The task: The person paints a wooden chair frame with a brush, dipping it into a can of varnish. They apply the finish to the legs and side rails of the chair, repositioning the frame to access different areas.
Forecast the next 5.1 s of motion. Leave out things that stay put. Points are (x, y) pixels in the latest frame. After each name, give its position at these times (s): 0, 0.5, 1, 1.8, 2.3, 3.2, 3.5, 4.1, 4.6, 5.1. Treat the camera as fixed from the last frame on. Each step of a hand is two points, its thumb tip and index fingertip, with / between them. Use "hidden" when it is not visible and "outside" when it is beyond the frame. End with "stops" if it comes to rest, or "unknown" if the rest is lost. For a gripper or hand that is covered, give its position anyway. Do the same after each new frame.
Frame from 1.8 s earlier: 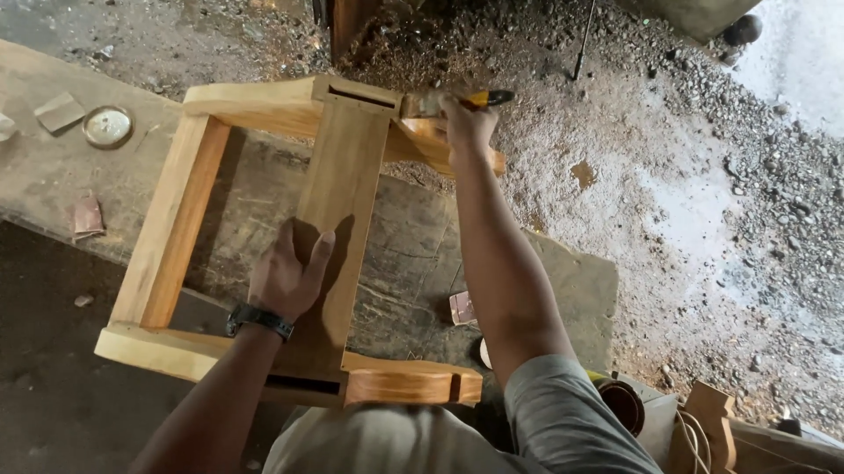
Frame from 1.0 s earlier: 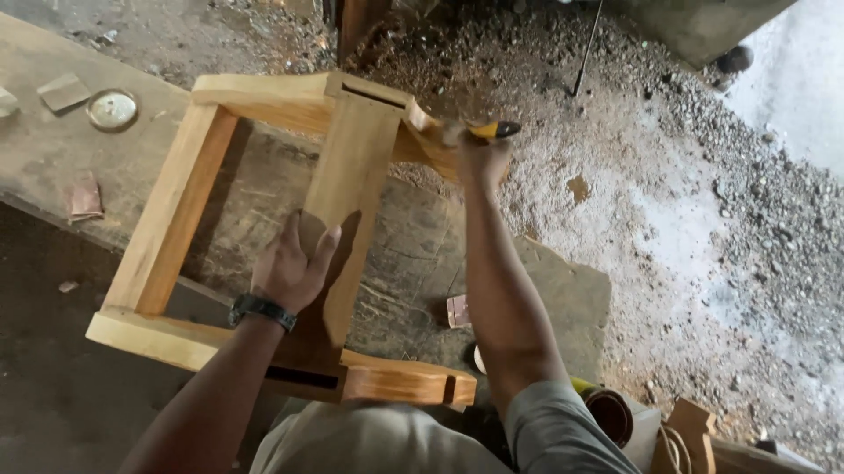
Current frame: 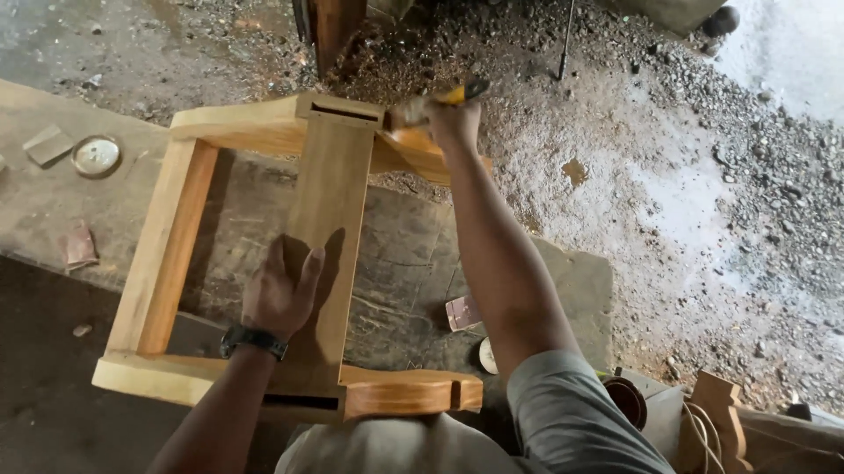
yellow-and-black paintbrush: (442, 101) (442, 123) (452, 117) (443, 101) (492, 145) (483, 135) (494, 139) (492, 132) (435, 104) (491, 135)
right hand: (431, 107)/(432, 102) (433, 114)/(440, 122) (439, 127)/(454, 117) (428, 105)/(433, 101) (477, 146)/(487, 145) (470, 136)/(485, 133) (482, 137)/(494, 137) (480, 127)/(489, 129) (423, 106)/(426, 102) (469, 142)/(473, 139)

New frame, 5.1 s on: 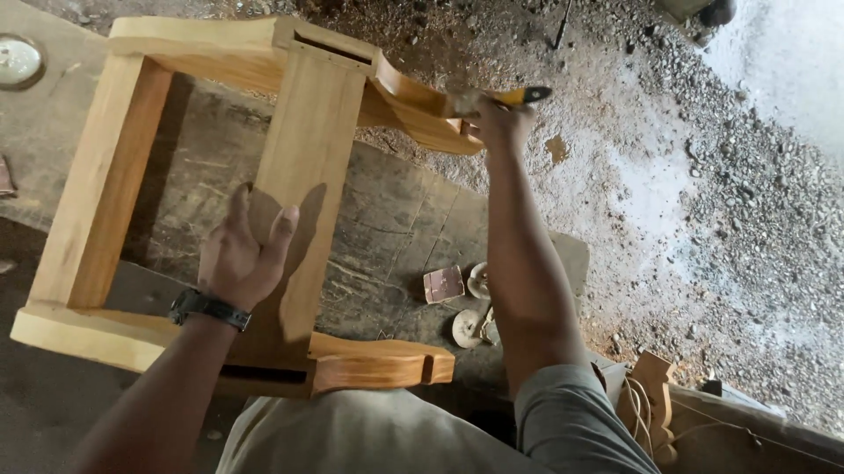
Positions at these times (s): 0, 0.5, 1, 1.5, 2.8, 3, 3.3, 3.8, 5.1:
yellow-and-black paintbrush: (498, 100) (443, 85) (442, 80) (481, 89) (501, 82) (494, 93) (487, 90) (516, 80) (524, 131)
right hand: (474, 105)/(478, 101) (428, 75)/(431, 84) (427, 72)/(433, 75) (461, 93)/(467, 93) (484, 92)/(497, 84) (481, 101)/(495, 94) (475, 95)/(489, 90) (498, 85)/(502, 79) (511, 126)/(514, 128)

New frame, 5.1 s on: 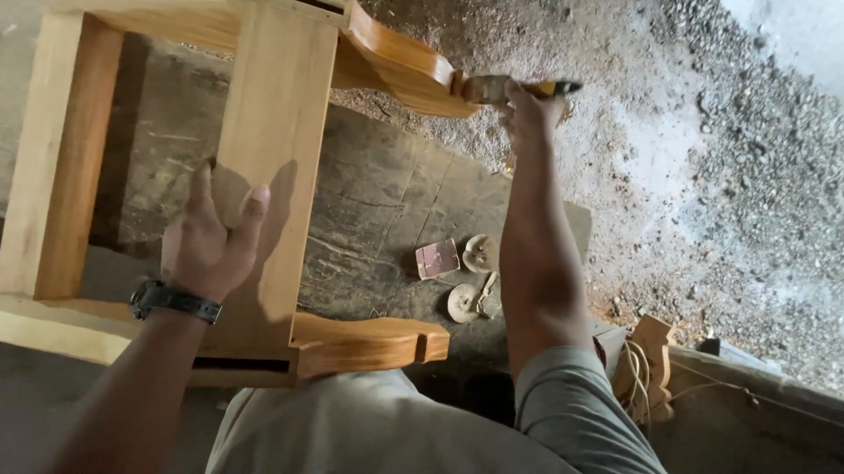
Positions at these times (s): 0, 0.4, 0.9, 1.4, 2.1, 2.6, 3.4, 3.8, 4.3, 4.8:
yellow-and-black paintbrush: (521, 90) (525, 85) (541, 92) (532, 78) (535, 84) (527, 92) (494, 138) (503, 139) (513, 139) (500, 134)
left hand: (259, 193)/(206, 154) (261, 193)/(206, 157) (264, 193)/(205, 161) (267, 195)/(213, 163) (265, 192)/(221, 156) (265, 194)/(222, 160) (270, 194)/(219, 155) (272, 192)/(226, 155) stops
right hand: (506, 85)/(510, 87) (509, 80)/(512, 82) (519, 91)/(522, 93) (514, 75)/(515, 80) (510, 77)/(509, 82) (511, 77)/(511, 85) (491, 133)/(496, 129) (494, 132)/(499, 127) (503, 128)/(511, 124) (496, 131)/(502, 127)

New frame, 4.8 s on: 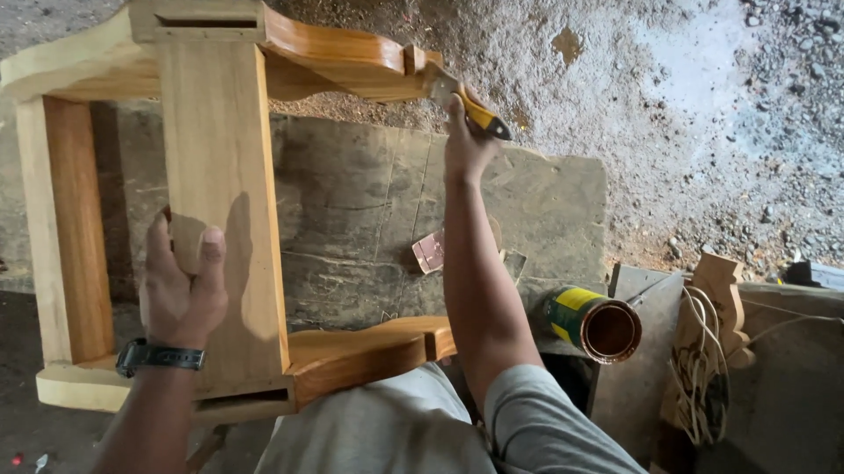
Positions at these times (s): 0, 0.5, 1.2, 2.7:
yellow-and-black paintbrush: (466, 104) (468, 95) (488, 7) outside
right hand: (458, 103)/(467, 95) (453, 87)/(456, 80) (466, 15)/(467, 18) outside

